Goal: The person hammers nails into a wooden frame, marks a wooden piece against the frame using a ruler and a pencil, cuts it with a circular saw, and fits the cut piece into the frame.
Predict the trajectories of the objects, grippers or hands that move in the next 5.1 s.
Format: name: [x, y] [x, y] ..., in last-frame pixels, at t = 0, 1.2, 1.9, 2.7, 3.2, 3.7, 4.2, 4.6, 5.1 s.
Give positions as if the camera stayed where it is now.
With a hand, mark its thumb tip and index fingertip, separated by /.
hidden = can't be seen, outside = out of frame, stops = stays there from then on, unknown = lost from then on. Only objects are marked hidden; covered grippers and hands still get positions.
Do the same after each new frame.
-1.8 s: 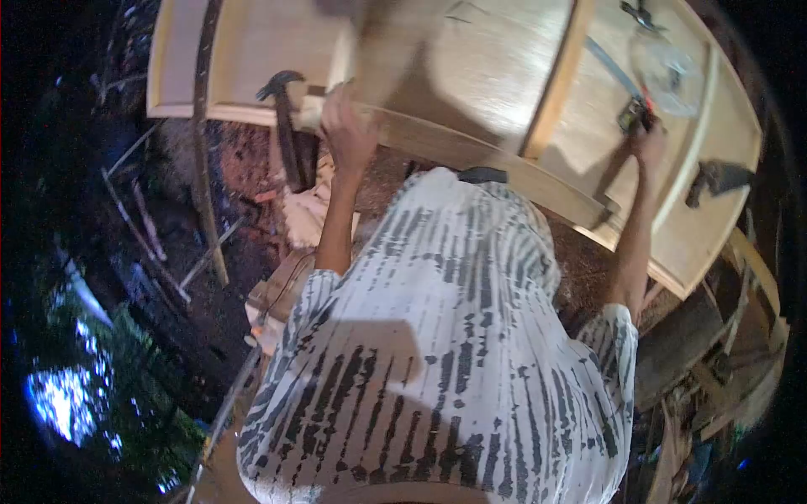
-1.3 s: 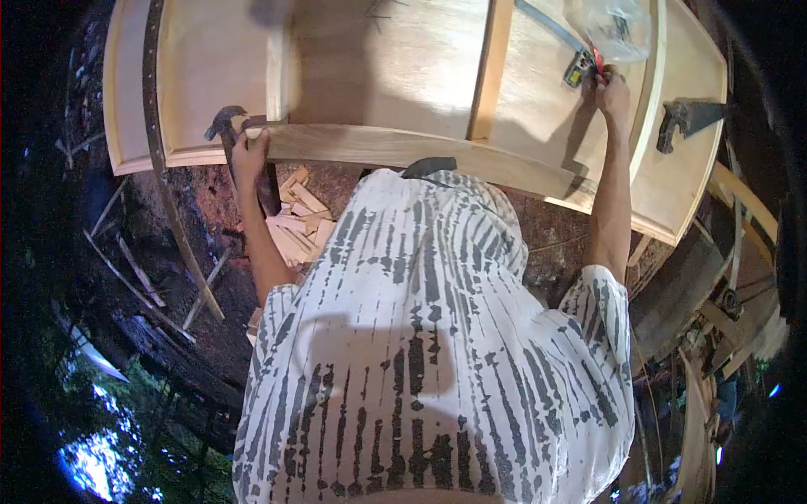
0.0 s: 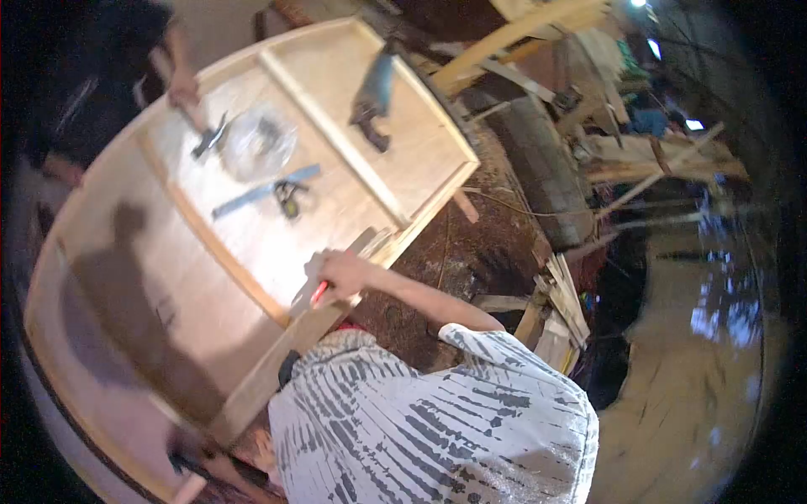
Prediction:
long pale wooden plank: [293, 343] [255, 367] [290, 348] [261, 360] [263, 363] [273, 356] [241, 397] [230, 397] [229, 396]
red carpenter pencil: [320, 290] [293, 302] [316, 220] [277, 304] [280, 301] [278, 299] [222, 337] [187, 353] [222, 387]
left hand: [209, 437]/[202, 440] [210, 431]/[199, 438] [216, 433]/[206, 437] [210, 431]/[201, 435] [215, 432]/[207, 437] [216, 431]/[209, 437] [235, 437]/[231, 452] [221, 417]/[222, 430] [218, 425]/[207, 445]
right hand: [321, 307]/[324, 288] [295, 311]/[301, 298] [321, 219]/[322, 217] [286, 327]/[289, 308] [289, 326]/[298, 306] [283, 303]/[276, 283] [209, 305]/[215, 332] [182, 346]/[185, 347] [216, 392]/[218, 382]

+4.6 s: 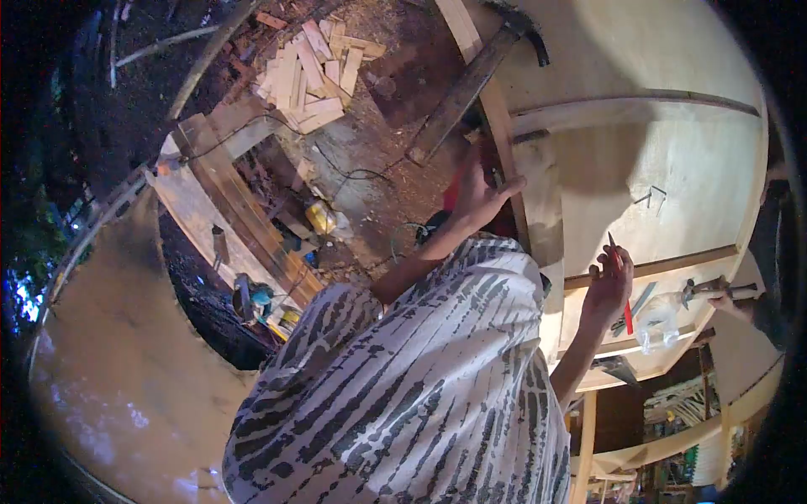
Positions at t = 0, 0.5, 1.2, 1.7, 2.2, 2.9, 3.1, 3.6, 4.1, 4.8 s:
long pale wooden plank: [547, 239] [554, 255] [558, 263] [562, 270] [564, 267] [562, 271] [562, 272] [554, 276] [552, 276] [535, 258]
red carpenter pencil: [623, 287] [563, 249] [564, 243] [595, 182] [591, 177] [586, 179] [588, 180] [621, 289] [571, 315] [565, 292]
left hand: [524, 181]/[493, 140] [521, 177]/[497, 119] [521, 172]/[513, 134] [529, 170]/[526, 132] [519, 172]/[524, 136] [519, 173]/[519, 138] [514, 172]/[517, 136] [531, 175]/[523, 128] [566, 265]/[577, 258] [558, 222]/[564, 219]
right hand: [627, 265]/[620, 248] [559, 220]/[558, 211] [564, 212]/[567, 206] [567, 147]/[562, 149] [564, 148]/[555, 155] [560, 150]/[550, 156] [561, 149]/[549, 155] [616, 258]/[614, 254] [565, 292]/[566, 289] [553, 272]/[549, 269]

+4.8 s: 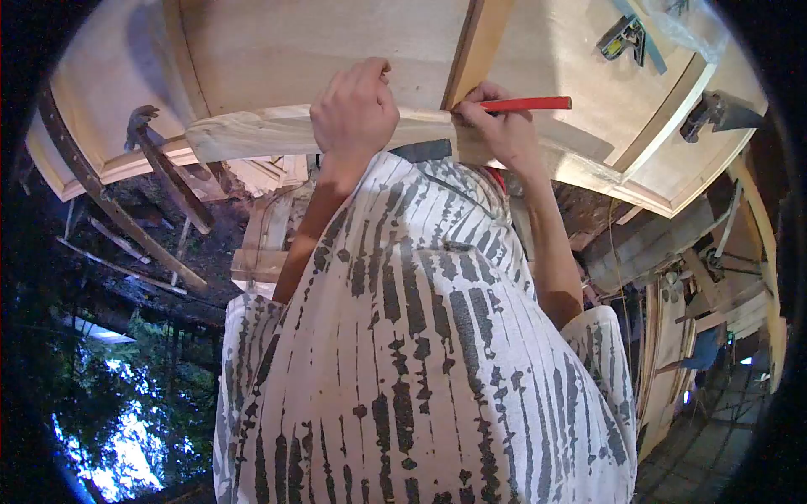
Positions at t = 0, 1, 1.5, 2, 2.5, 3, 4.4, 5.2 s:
long pale wooden plank: [410, 130] [407, 132] [406, 133] [405, 133] [424, 127] [428, 110] [451, 77] [489, 100]
red carpenter pencil: [513, 105] [508, 108] [506, 112] [518, 106] [554, 167] [530, 166] [443, 165] [486, 174]
metal combination square: [637, 28] [637, 28] [637, 28] [637, 28] [637, 28] [637, 28] [466, 109] [499, 138]
left hand: [377, 83]/[382, 71] [375, 87]/[381, 76] [374, 88]/[377, 76] [374, 88]/[378, 76] [386, 119]/[367, 82] [334, 117]/[334, 87] [442, 102]/[456, 38] [475, 124]/[504, 96]
right hand: [463, 107]/[468, 105] [461, 110]/[466, 112] [458, 110]/[464, 112] [468, 99]/[470, 104] [532, 137]/[543, 120] [533, 137]/[543, 118] [451, 138]/[462, 132] [488, 156]/[483, 150]

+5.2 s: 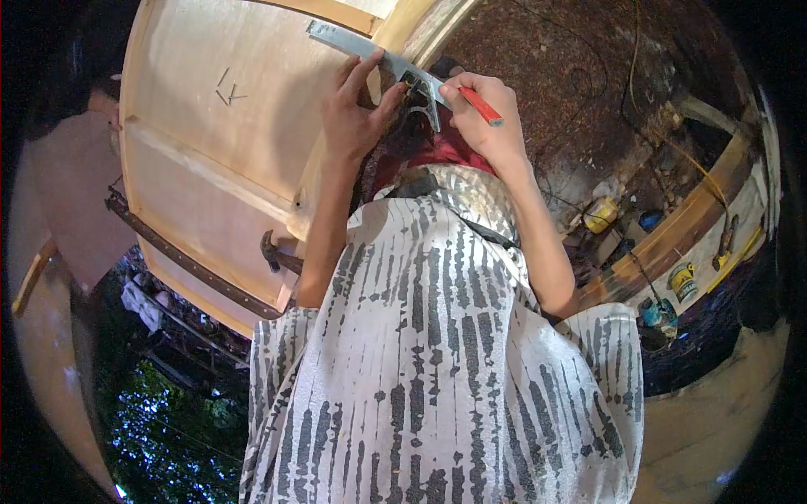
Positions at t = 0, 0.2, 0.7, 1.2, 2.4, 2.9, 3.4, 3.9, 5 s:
long pale wooden plank: [376, 69] [369, 72] [363, 68] [355, 67] [360, 74] [360, 73] [361, 72] [359, 72] [368, 54]
red carpenter pencil: [477, 102] [473, 102] [472, 104] [466, 100] [465, 91] [469, 90] [471, 89] [480, 76] [381, 16]
metal combination square: [406, 74] [401, 73] [396, 70] [388, 68] [386, 69] [387, 67] [389, 67] [389, 67] [404, 70]
left hand: [403, 88]/[377, 55] [398, 88]/[372, 52] [392, 84]/[368, 49] [388, 83]/[364, 50] [388, 84]/[366, 52] [389, 83]/[367, 51] [393, 84]/[370, 51] [391, 85]/[367, 52] [398, 81]/[377, 54]
right hand: [446, 90]/[446, 92] [441, 89]/[441, 92] [440, 85]/[438, 89] [429, 79]/[432, 84] [430, 77]/[431, 80] [431, 76]/[434, 83] [433, 75]/[437, 82] [434, 52]/[439, 52] [363, 18]/[371, 17]

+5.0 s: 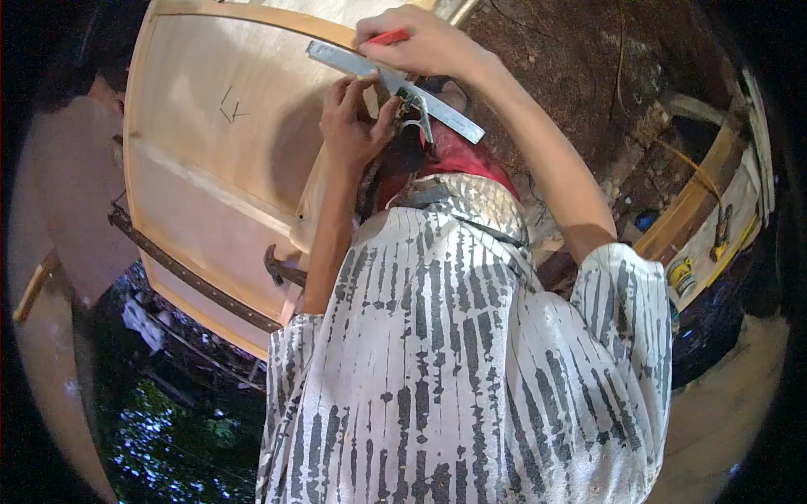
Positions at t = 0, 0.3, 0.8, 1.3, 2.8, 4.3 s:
long pale wooden plank: [369, 76] [370, 83] [315, 134] [285, 115] [380, 297] [380, 297]
red carpenter pencil: [385, 39] [456, 76] [456, 125] [352, 185] [282, 188] [286, 258]
metal combination square: [403, 91] [407, 93] [375, 108] [307, 186] [342, 235] [356, 278]
left hand: [397, 101]/[377, 76] [401, 102]/[378, 76] [365, 132]/[337, 103] [298, 209]/[271, 185] [336, 235]/[340, 225] [358, 291]/[362, 287]
right hand: [369, 42]/[374, 40] [434, 91]/[439, 79] [415, 130]/[412, 139] [337, 208]/[342, 212] [276, 205]/[277, 191] [300, 264]/[302, 261]

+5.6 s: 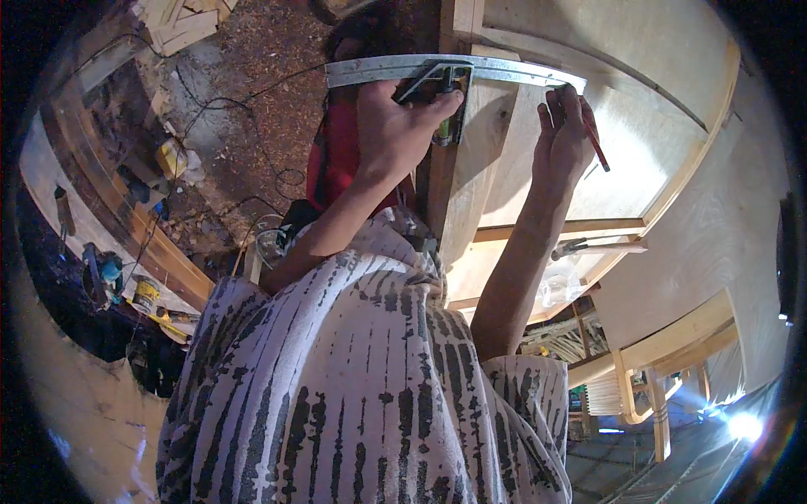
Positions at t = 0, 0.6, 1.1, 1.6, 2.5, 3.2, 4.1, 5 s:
long pale wooden plank: [463, 223] [463, 223] [463, 223] [463, 223] [463, 223] [463, 223] [463, 223] [446, 191]
red carpenter pencil: [593, 136] [619, 159] [585, 90] [581, 74] [577, 80] [580, 80] [576, 67] [516, 234]
metal combination square: [451, 69] [452, 68] [448, 67] [447, 65] [446, 63] [447, 60] [449, 60] [546, 199]
left hand: [458, 96]/[446, 84] [457, 97]/[445, 84] [456, 95]/[445, 77] [453, 94]/[444, 77] [454, 91]/[445, 71] [455, 92]/[442, 78] [456, 90]/[442, 72] [438, 177]/[490, 154]
right hand: [572, 94]/[570, 90] [630, 125]/[623, 111] [549, 63]/[538, 60] [535, 50]/[524, 57] [528, 54]/[522, 58] [549, 58]/[537, 60] [539, 54]/[528, 56] [517, 218]/[511, 216]

